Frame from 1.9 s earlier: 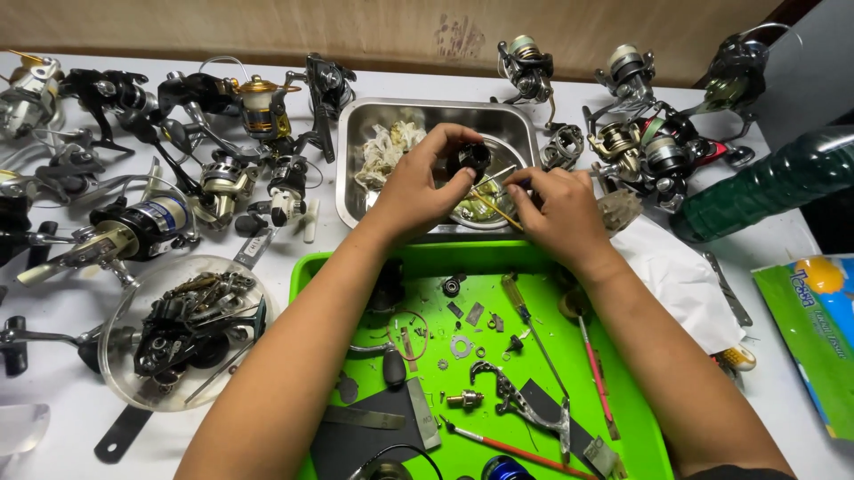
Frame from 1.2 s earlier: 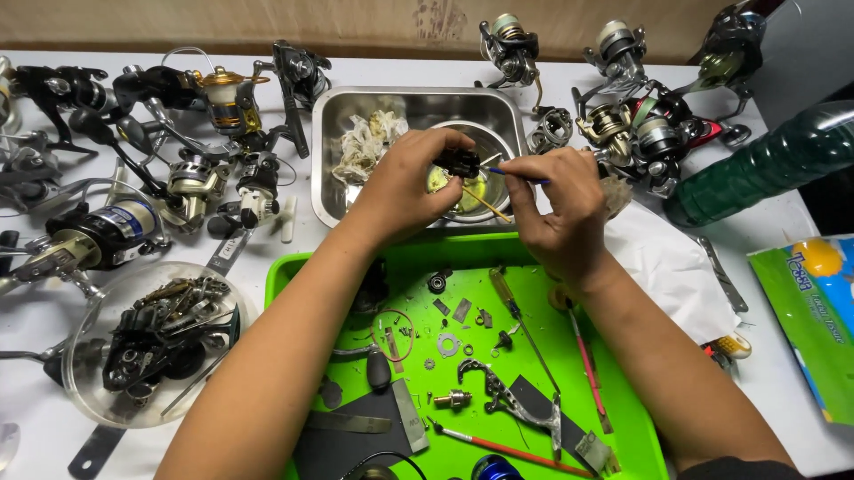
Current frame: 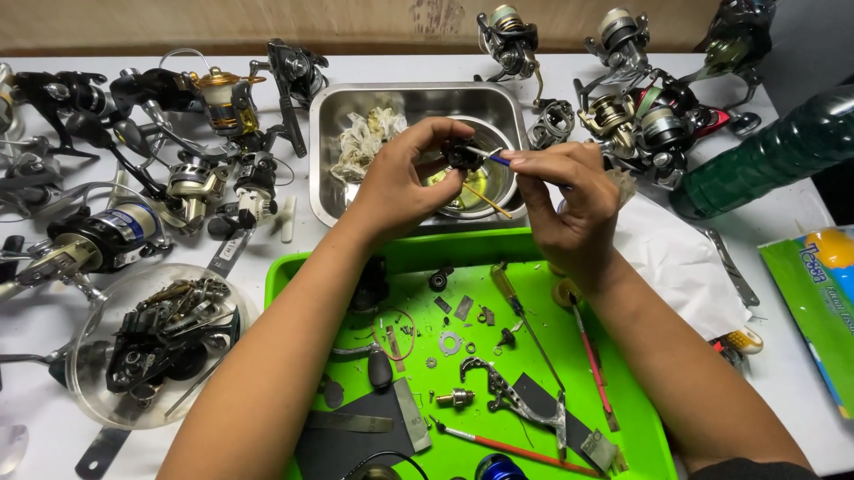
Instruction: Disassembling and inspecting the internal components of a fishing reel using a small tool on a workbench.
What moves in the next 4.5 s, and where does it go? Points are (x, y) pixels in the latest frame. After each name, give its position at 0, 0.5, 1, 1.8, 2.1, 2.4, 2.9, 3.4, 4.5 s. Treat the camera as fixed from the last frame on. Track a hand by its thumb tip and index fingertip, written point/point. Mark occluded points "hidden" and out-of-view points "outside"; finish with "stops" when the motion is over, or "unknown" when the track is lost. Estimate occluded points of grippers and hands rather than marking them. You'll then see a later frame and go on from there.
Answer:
small blue-handled brush: (504, 160) (503, 168) (503, 165) (507, 177) (522, 152) (502, 160) (490, 173) (495, 171) (508, 162)
left hand: (464, 177)/(472, 131) (455, 174)/(471, 133) (452, 180)/(470, 135) (443, 175)/(458, 133) (445, 171)/(456, 129) (451, 175)/(460, 135) (445, 176)/(461, 140) (445, 177)/(462, 141) (450, 168)/(450, 155)
right hand: (514, 168)/(509, 169) (514, 171)/(507, 174) (511, 166)/(505, 169) (504, 172)/(502, 168) (531, 150)/(521, 151) (510, 164)/(506, 162) (498, 176)/(490, 178) (503, 169)/(498, 172) (518, 159)/(507, 162)

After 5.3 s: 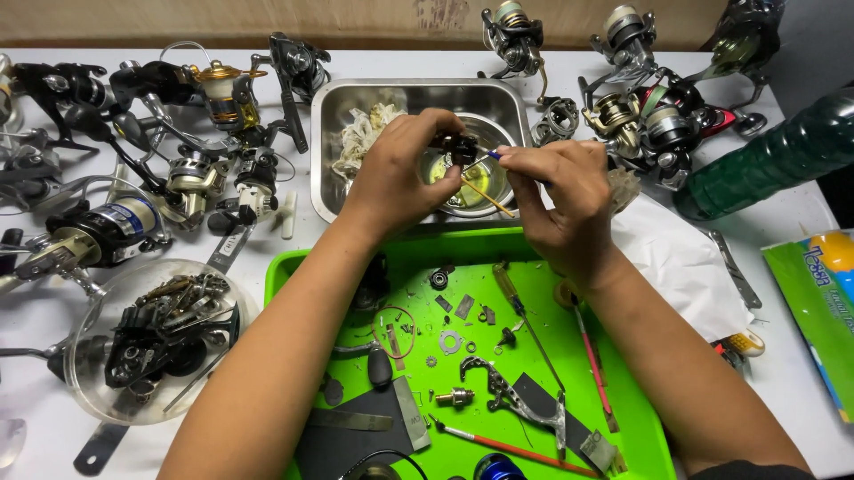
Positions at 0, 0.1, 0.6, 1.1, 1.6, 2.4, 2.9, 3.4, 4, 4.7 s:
black reel body housing: (456, 147) (459, 150) (455, 147) (445, 155) (446, 159) (439, 149) (439, 147) (443, 153) (444, 154) (451, 152)
small blue-handled brush: (500, 156) (499, 167) (492, 162) (490, 167) (492, 170) (511, 166) (521, 157) (501, 158) (493, 170) (502, 161)
left hand: (458, 171)/(464, 133) (457, 172)/(463, 130) (455, 174)/(462, 132) (455, 165)/(461, 130) (454, 166)/(464, 133) (447, 158)/(452, 122) (445, 154)/(450, 119) (450, 158)/(459, 123) stops
right hand: (507, 167)/(500, 167) (505, 170)/(499, 172) (499, 174)/(491, 178) (498, 172)/(492, 177) (502, 173)/(497, 178) (512, 161)/(507, 160) (523, 158)/(516, 157) (507, 165)/(501, 165) (500, 171)/(493, 175) (507, 169)/(500, 174)

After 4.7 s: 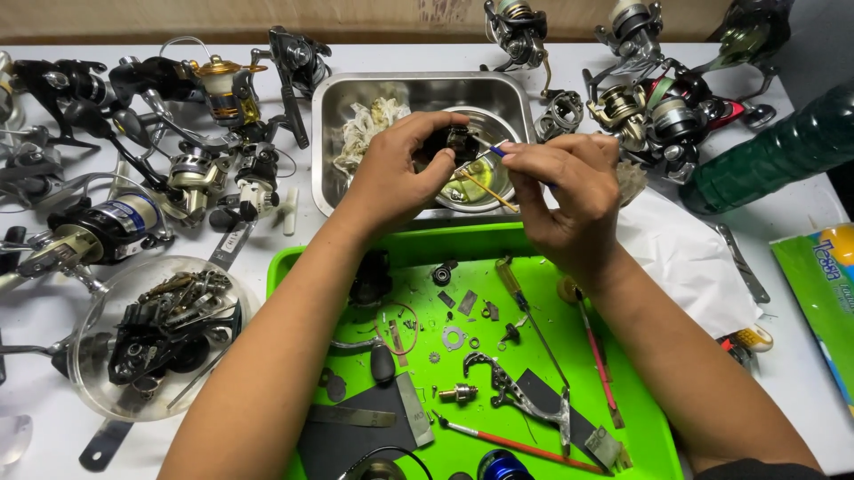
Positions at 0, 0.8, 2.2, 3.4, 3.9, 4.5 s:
small blue-handled brush: (503, 153) (496, 160) (499, 156) (500, 169) (502, 166) (520, 158)
left hand: (452, 153)/(465, 115) (450, 154)/(464, 116) (450, 159)/(466, 117) (452, 173)/(477, 136) (454, 171)/(471, 144) (447, 166)/(460, 133)
right hand: (508, 162)/(501, 167) (505, 166)/(498, 168) (503, 163)/(497, 167) (505, 164)/(501, 167) (509, 163)/(502, 167) (522, 152)/(517, 152)

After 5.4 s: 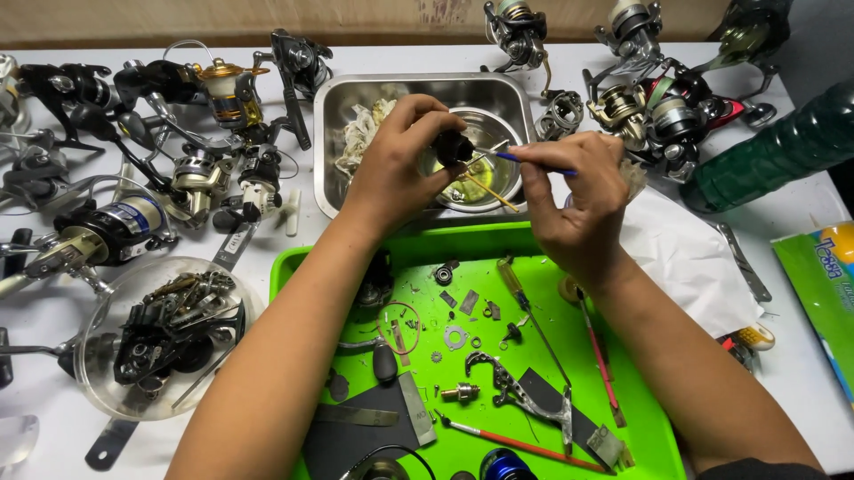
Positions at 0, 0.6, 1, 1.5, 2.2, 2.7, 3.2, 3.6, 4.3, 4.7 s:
small blue-handled brush: (514, 157) (486, 169) (495, 165) (490, 167) (494, 166) (513, 162) (504, 161) (495, 156) (507, 159) (510, 163)
left hand: (460, 166)/(463, 126) (465, 166)/(460, 130) (480, 174)/(465, 136) (483, 174)/(467, 131) (480, 178)/(470, 130) (482, 181)/(473, 130) (479, 173)/(466, 127) (475, 169)/(463, 120) (459, 170)/(462, 124) (455, 163)/(453, 116)
right hand: (525, 157)/(518, 155) (496, 173)/(491, 172) (502, 171)/(502, 168) (497, 172)/(495, 169) (507, 168)/(499, 173) (522, 163)/(515, 165) (509, 166)/(503, 168) (499, 166)/(492, 168) (513, 162)/(510, 163) (506, 168)/(502, 162)

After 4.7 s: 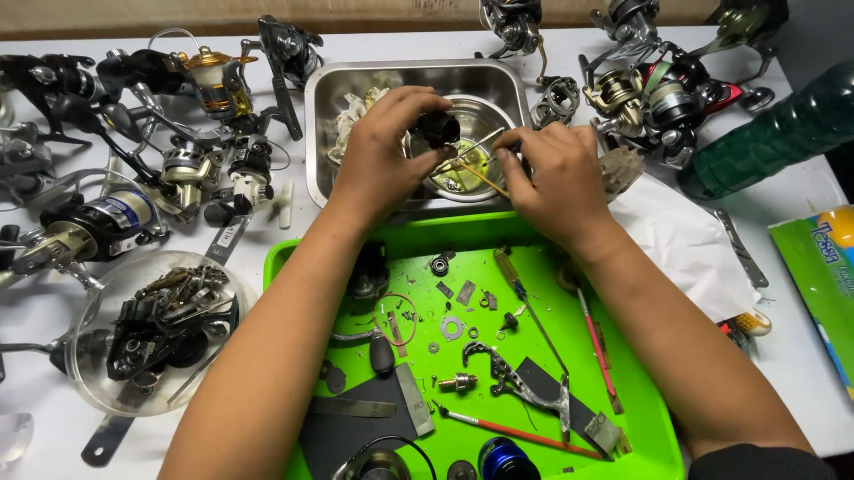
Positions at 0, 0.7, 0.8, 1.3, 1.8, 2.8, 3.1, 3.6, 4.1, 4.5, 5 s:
small blue-handled brush: (507, 152) (495, 151) (489, 147) (482, 153) (480, 157) (509, 147) (507, 152) (510, 142) (493, 143) (485, 150) (482, 141)
right hand: (503, 157)/(499, 151) (504, 154)/(500, 153) (495, 158)/(490, 156) (490, 162)/(484, 158) (488, 158)/(482, 166) (511, 150)/(508, 148) (507, 156)/(503, 153) (518, 143)/(514, 143) (500, 151)/(495, 148) (492, 158)/(489, 151) (489, 158)/(481, 150)

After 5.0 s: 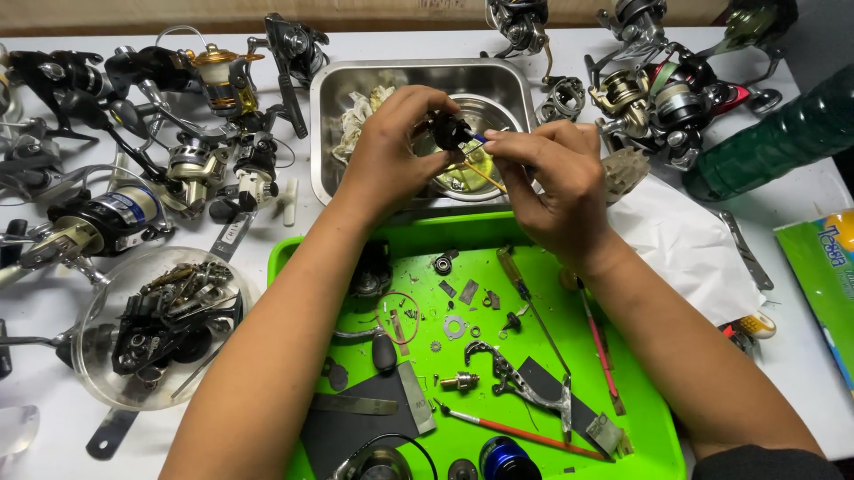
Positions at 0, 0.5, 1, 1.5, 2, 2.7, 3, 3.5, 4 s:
black reel body housing: (450, 132) (452, 137) (454, 137) (427, 97) (436, 105) (450, 120) (447, 118) (451, 122) (455, 125)
small blue-handled brush: (487, 140) (481, 150) (480, 152) (513, 146) (511, 142) (508, 133) (499, 135) stops
left hand: (450, 154)/(456, 114) (463, 162)/(459, 112) (463, 160)/(465, 113) (442, 116)/(443, 73) (429, 107)/(430, 80) (455, 121)/(455, 90) (458, 125)/(456, 91) (451, 120)/(450, 92) (448, 116)/(455, 92)
right hand: (494, 157)/(486, 149) (490, 160)/(479, 164) (495, 153)/(483, 155) (516, 148)/(508, 144) (514, 150)/(507, 144) (510, 140)/(506, 132) stops

